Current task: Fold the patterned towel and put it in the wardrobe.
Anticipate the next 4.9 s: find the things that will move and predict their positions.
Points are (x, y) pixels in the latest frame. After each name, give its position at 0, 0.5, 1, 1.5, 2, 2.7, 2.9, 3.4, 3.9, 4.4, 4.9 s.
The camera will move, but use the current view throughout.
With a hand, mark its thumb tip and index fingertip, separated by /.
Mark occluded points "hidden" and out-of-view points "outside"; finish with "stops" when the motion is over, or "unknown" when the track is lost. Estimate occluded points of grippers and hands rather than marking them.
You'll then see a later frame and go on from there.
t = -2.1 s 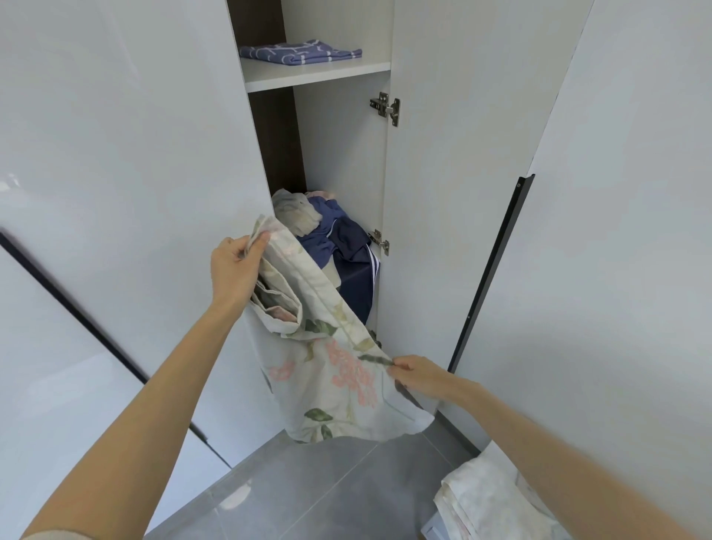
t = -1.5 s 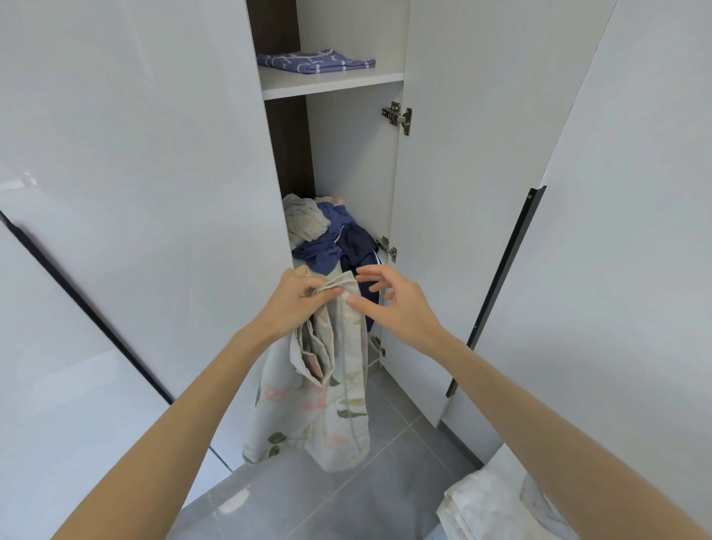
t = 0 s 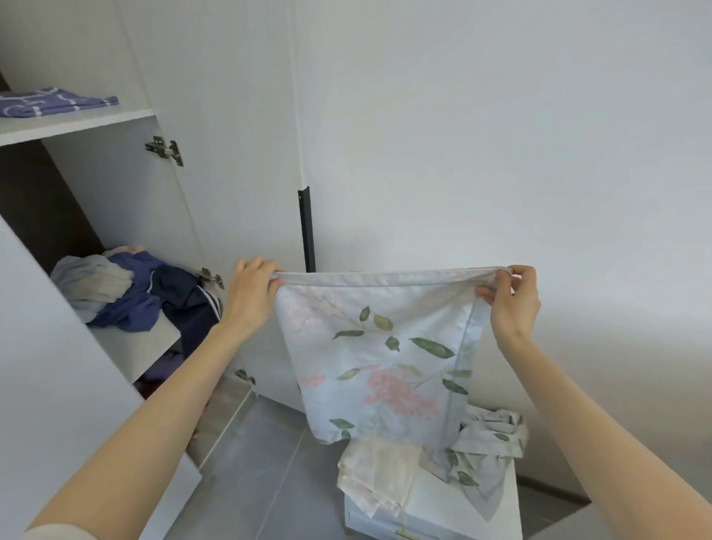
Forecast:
pale floral towel with green leaves: (380, 354) (462, 343) (468, 343) (417, 501) (423, 473) (414, 469) (413, 467) (412, 470) (409, 481) (403, 475) (401, 481)
left hand: (279, 275)/(278, 274) (354, 247)/(359, 248) (355, 295)/(359, 295) (316, 466)/(313, 475) (343, 429)/(343, 432) (372, 397)/(369, 395) (370, 404)/(363, 408) (354, 454)/(355, 461) (338, 465)/(327, 480) (364, 512)/(330, 520) (400, 520)/(395, 526)
right hand: (507, 274)/(503, 274) (590, 266)/(584, 266) (620, 352)/(611, 351) outside (538, 530)/(534, 533) (495, 462)/(496, 468) (489, 471)/(495, 483) outside outside (437, 484)/(439, 472) (419, 450)/(431, 440)

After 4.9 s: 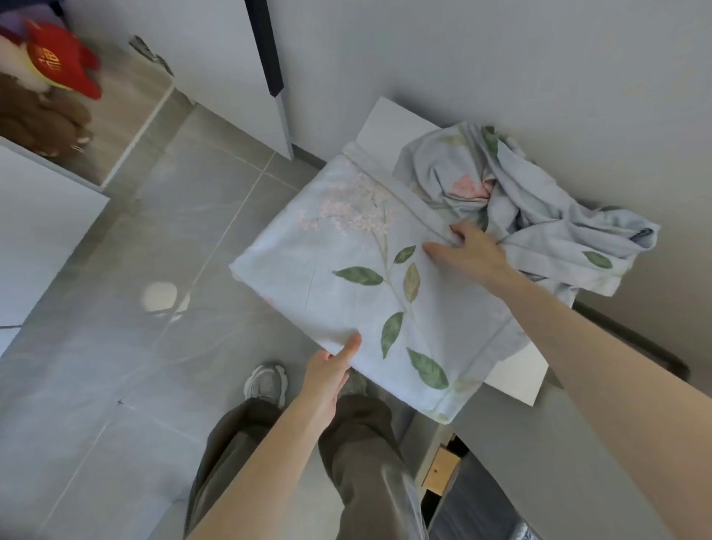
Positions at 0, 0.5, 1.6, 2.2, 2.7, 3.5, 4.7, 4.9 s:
pale floral towel with green leaves: (378, 284) (398, 285) hidden hidden hidden hidden hidden hidden
left hand: (362, 337)/(353, 334) (347, 345)/(343, 329) unknown
right hand: (425, 242)/(450, 227) (477, 221)/(482, 214) unknown

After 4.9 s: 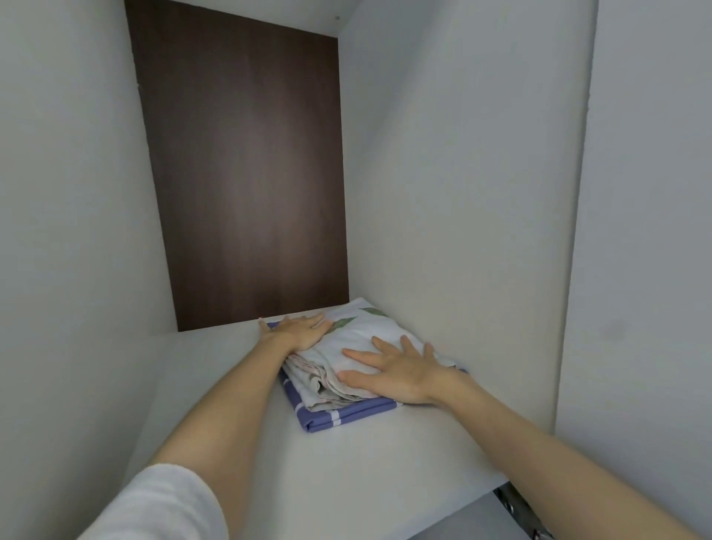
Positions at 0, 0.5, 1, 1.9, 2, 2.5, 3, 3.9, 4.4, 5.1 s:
left hand: (337, 317)/(323, 314) (358, 349)/(342, 335) (376, 453)/(378, 363) unknown
right hand: (340, 376)/(342, 348) (403, 399)/(388, 372) outside/(528, 445) unknown

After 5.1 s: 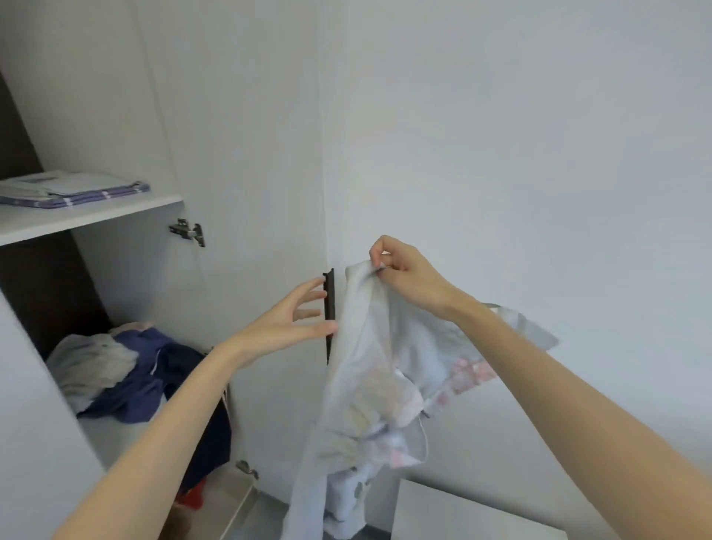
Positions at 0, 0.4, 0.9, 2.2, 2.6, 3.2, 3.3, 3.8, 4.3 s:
pale floral towel with pink blossoms: (378, 384) (261, 407) (206, 446) (259, 422) (259, 450) (265, 434) (276, 417) (287, 391) (218, 458)
left hand: (337, 325)/(329, 280) (216, 354)/(222, 340) (80, 365)/(81, 363) (196, 406)/(207, 412) (219, 351)/(223, 355) (237, 367)/(234, 367) (240, 375)/(238, 376) (263, 366)/(264, 380) (173, 326)/(178, 330)
right hand: (394, 272)/(379, 267) (260, 283)/(236, 285) (276, 291)/(253, 295) (236, 273)/(247, 250) (241, 381)/(238, 346) (254, 299)/(243, 308) (257, 287)/(248, 294) (279, 268)/(271, 277) (259, 333)/(256, 335)

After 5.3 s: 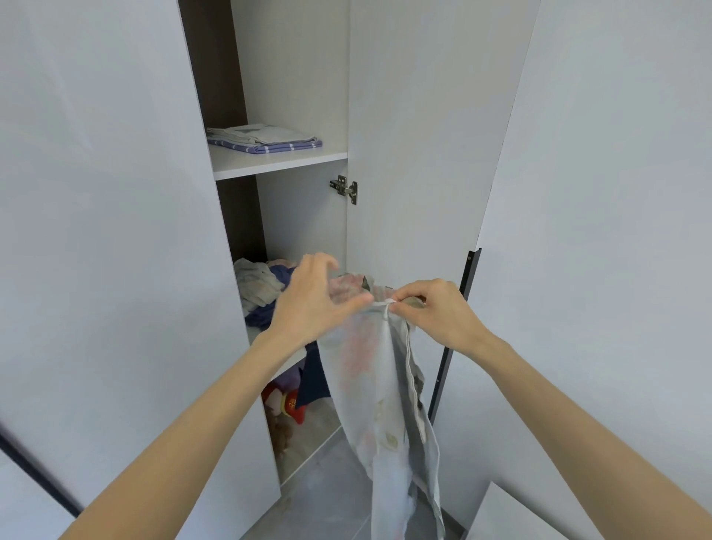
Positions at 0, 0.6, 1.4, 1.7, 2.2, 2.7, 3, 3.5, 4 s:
pale floral towel with pink blossoms: (384, 395) (368, 409) (409, 419) (399, 438) (368, 442) (425, 384) (430, 389) (412, 389) (481, 439)
left hand: (371, 291)/(340, 270) (358, 263)/(359, 282) (383, 326)/(380, 326) (397, 326)/(398, 339) (398, 334)/(379, 348) (357, 397)/(339, 404) (333, 372)/(329, 368) (351, 282)/(363, 279) (417, 311)/(419, 307)
right hand: (392, 303)/(389, 307) (401, 335)/(401, 338) (384, 327)/(381, 321) (397, 337)/(399, 318) (408, 326)/(405, 314) (473, 286)/(464, 278) (529, 311)/(518, 299) (616, 385)/(597, 371) outside/(705, 456)

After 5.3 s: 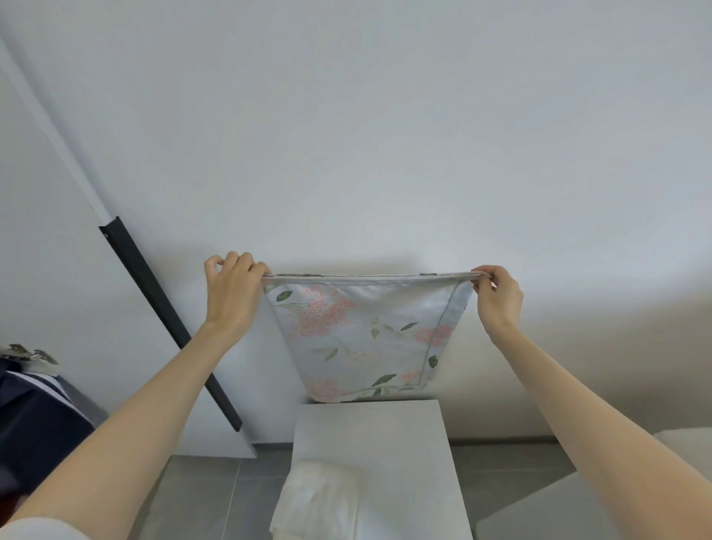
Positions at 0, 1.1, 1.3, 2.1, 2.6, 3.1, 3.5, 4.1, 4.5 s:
pale floral towel with pink blossoms: (365, 334) (364, 532) (368, 511) (362, 510) (363, 503) (366, 500) (366, 506) stops
left hand: (250, 282)/(260, 280) outside (271, 504)/(270, 503) (317, 420)/(315, 422) (303, 458)/(301, 467) (292, 488)/(290, 503) (318, 496)/(320, 471) (322, 495)/(316, 472) (327, 528)/(319, 522)
right hand: (487, 278)/(473, 273) outside outside/(473, 536) (448, 453)/(443, 452) (438, 504)/(449, 511) outside outside/(415, 527) (397, 525)/(404, 493) (387, 480)/(385, 465)

